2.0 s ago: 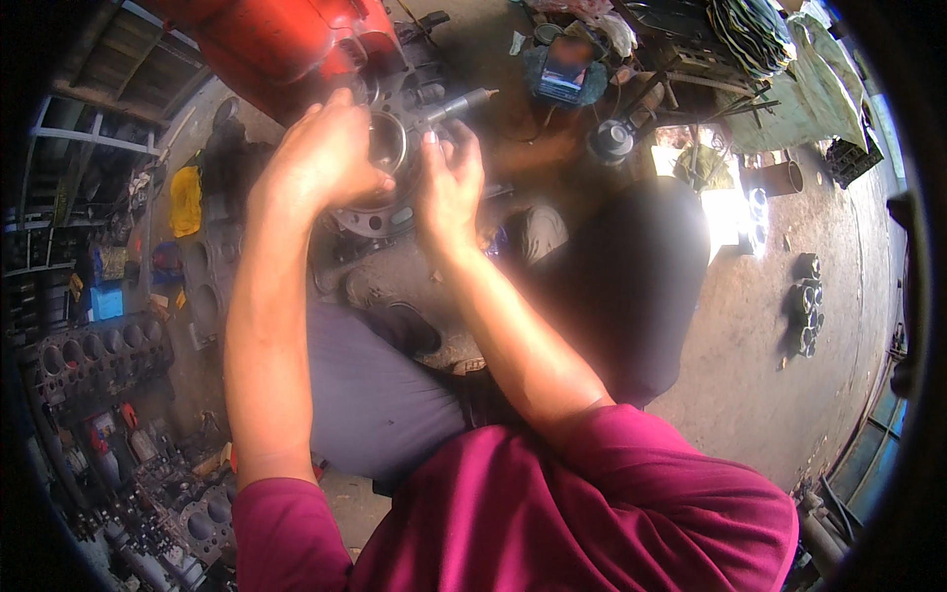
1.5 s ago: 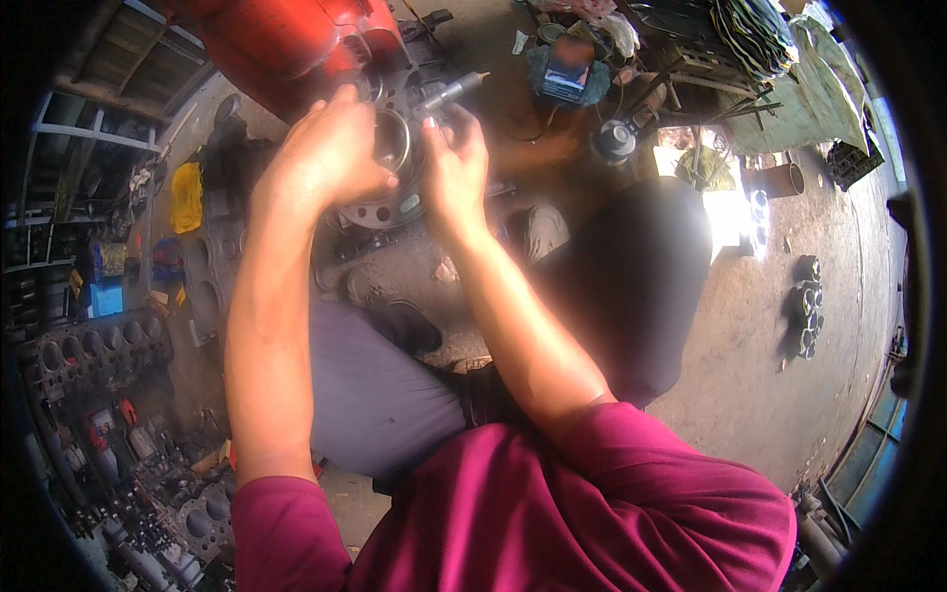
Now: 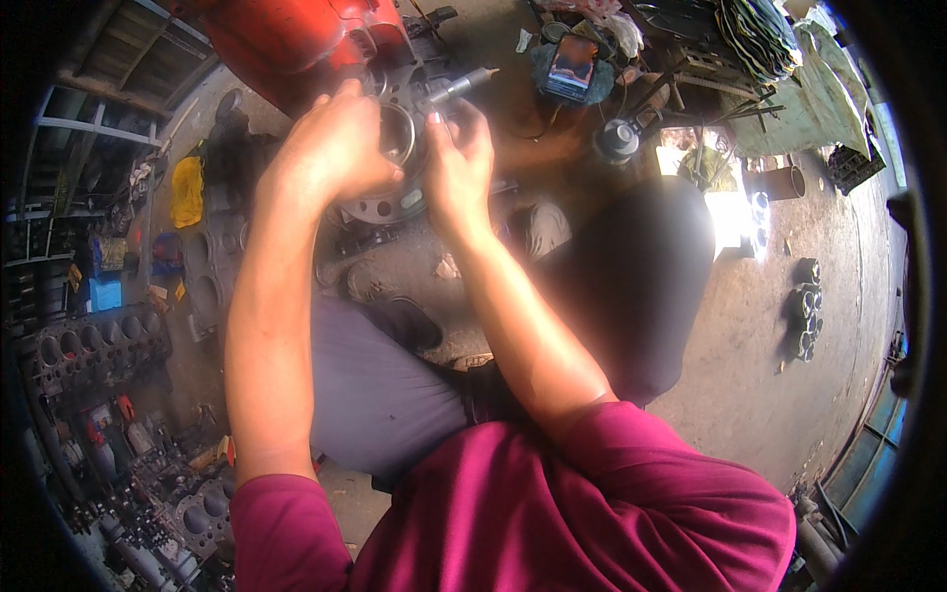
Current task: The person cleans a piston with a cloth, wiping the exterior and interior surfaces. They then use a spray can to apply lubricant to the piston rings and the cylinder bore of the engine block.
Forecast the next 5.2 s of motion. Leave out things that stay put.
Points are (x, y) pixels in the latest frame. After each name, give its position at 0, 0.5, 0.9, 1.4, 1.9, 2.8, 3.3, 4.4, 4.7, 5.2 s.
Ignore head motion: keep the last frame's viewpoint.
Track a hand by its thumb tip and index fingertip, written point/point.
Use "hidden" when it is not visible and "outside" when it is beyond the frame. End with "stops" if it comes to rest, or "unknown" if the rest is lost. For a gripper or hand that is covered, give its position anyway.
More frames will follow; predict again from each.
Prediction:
right hand: (431, 115)/(446, 100) (435, 129)/(451, 115) (434, 123)/(450, 109) (436, 124)/(453, 108) (439, 133)/(457, 115) (437, 133)/(459, 115) (437, 131)/(460, 110) (435, 117)/(455, 98) (432, 114)/(455, 96) (437, 128)/(457, 111)

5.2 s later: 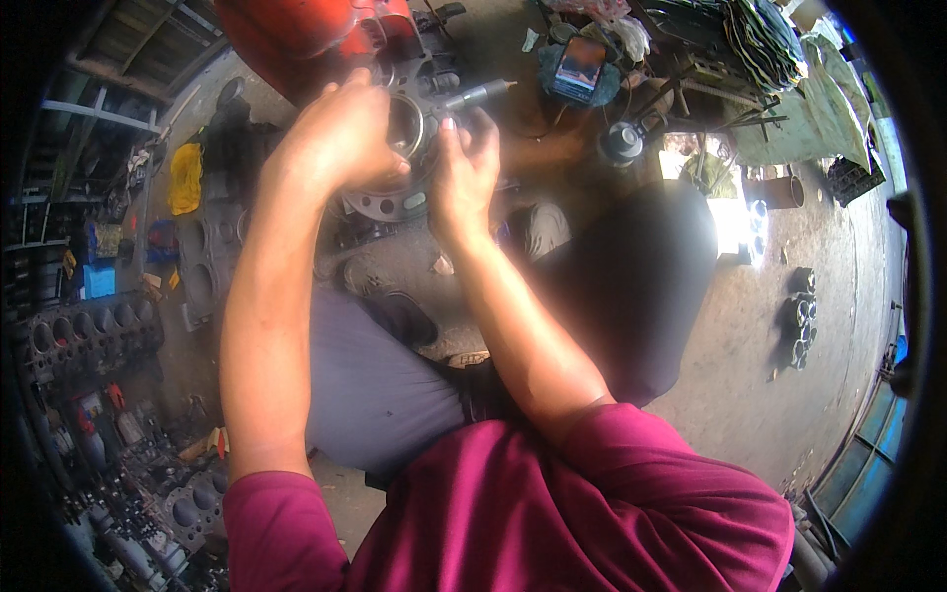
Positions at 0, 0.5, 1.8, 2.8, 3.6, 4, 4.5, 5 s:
large outside micrometer: (450, 105) (458, 118) (697, 384) (709, 422) (701, 464) (575, 426) (407, 326) (351, 222)
metal piston: (395, 127) (396, 126) (480, 251) hidden (471, 253) stops
left hand: (390, 171)/(373, 101) (392, 170)/(372, 102) (475, 277)/(470, 239) (523, 342)/(462, 321) (552, 478)/(529, 458) (511, 465)/(556, 434) (422, 340)/(426, 313) (288, 424)/(268, 425)
right hand: (444, 122)/(464, 106) (459, 129)/(477, 114) (764, 341)/(780, 273) (756, 451)/(763, 431) (768, 462)/(807, 432) (536, 513)/(592, 456) (382, 352)/(336, 253) (397, 142)/(368, 129)

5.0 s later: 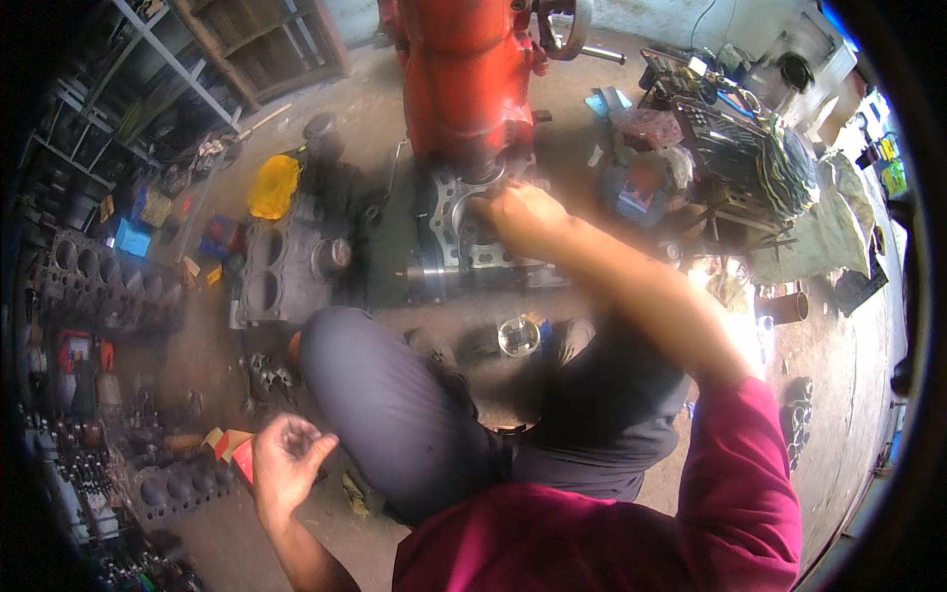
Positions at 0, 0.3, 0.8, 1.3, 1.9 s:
left hand: (335, 440)/(311, 436) (353, 443)/(333, 449) (355, 485)/(336, 494) (333, 418)/(353, 416) (323, 420)/(349, 408)
right hand: (498, 226)/(477, 208) (483, 233)/(467, 223) (468, 234)/(458, 225) (482, 239)/(469, 227) (482, 237)/(481, 230)

